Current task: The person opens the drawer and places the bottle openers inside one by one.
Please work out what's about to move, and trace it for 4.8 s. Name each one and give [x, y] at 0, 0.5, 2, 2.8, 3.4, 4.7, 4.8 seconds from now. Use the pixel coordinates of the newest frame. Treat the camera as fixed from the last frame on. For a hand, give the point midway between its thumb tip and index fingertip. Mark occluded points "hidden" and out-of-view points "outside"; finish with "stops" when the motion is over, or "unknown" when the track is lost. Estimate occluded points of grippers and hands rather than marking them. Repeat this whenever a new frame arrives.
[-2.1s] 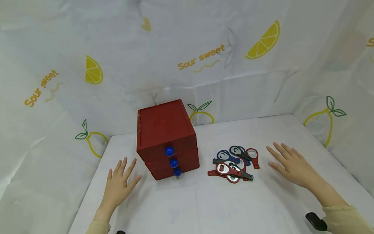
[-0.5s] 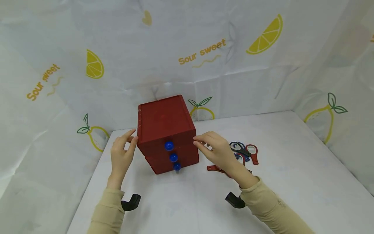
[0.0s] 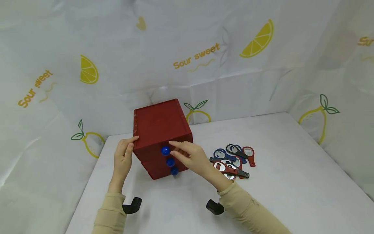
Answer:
red top drawer with blue knob: [164, 149] [163, 148] [164, 153] [165, 159] [166, 163] [168, 166] [168, 166]
right hand: [175, 150] [170, 151] [169, 157] [172, 168] [174, 174] [180, 183] [184, 182]

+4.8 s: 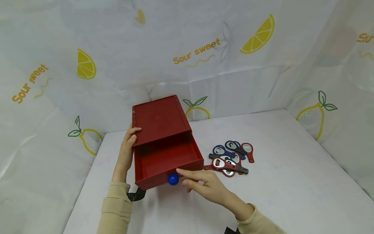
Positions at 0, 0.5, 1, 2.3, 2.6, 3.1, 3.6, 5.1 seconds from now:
red bottle opener: [223, 164] [223, 164] [223, 164] [225, 152] [226, 142] [210, 134] [184, 135] [160, 160]
right hand: [185, 179] [224, 160] [236, 158] [238, 157] [238, 148] [224, 138] [199, 139] [167, 158]

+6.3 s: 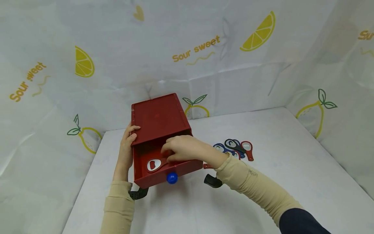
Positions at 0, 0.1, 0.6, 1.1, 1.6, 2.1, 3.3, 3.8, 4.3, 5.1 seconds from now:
black bottle opener: [236, 165] [236, 165] [236, 165] [236, 165] [236, 165] [236, 165] [237, 156] [234, 149] [226, 141] [193, 138]
right hand: [168, 159] [167, 158] [173, 149] [207, 137] [234, 150] [245, 162] [249, 161] [248, 155] [239, 147] [208, 142]

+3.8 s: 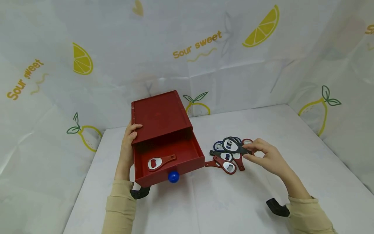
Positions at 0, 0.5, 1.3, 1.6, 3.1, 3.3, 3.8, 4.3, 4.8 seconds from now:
black bottle opener: [236, 148] [227, 140] [194, 137] [185, 141] [180, 155] stops
right hand: [250, 154] [240, 146] [209, 141] [199, 143] [189, 152] [189, 152] [195, 143] [225, 141] [236, 147]

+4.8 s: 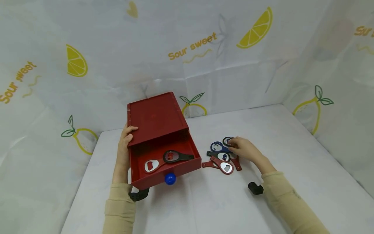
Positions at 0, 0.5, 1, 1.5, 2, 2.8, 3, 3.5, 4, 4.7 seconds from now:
blue bottle opener: [221, 148] [220, 147] [221, 146] [217, 137] [203, 134] [172, 149] [173, 154] [172, 156] [171, 162] [171, 162]
right hand: [233, 147] [232, 150] [233, 149] [232, 142] [221, 140] [189, 150] [189, 153] [189, 156] [188, 156] [193, 141]

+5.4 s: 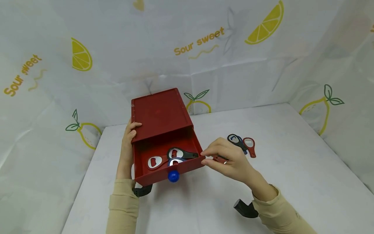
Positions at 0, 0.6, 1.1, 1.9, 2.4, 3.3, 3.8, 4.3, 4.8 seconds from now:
red top drawer with blue knob: [168, 159] [168, 159] [168, 159] [167, 155] [165, 148] [164, 141] stops
right hand: [208, 161] [190, 182] [181, 179] [176, 169] [172, 154] [169, 144] [176, 151] [176, 155] [176, 157]

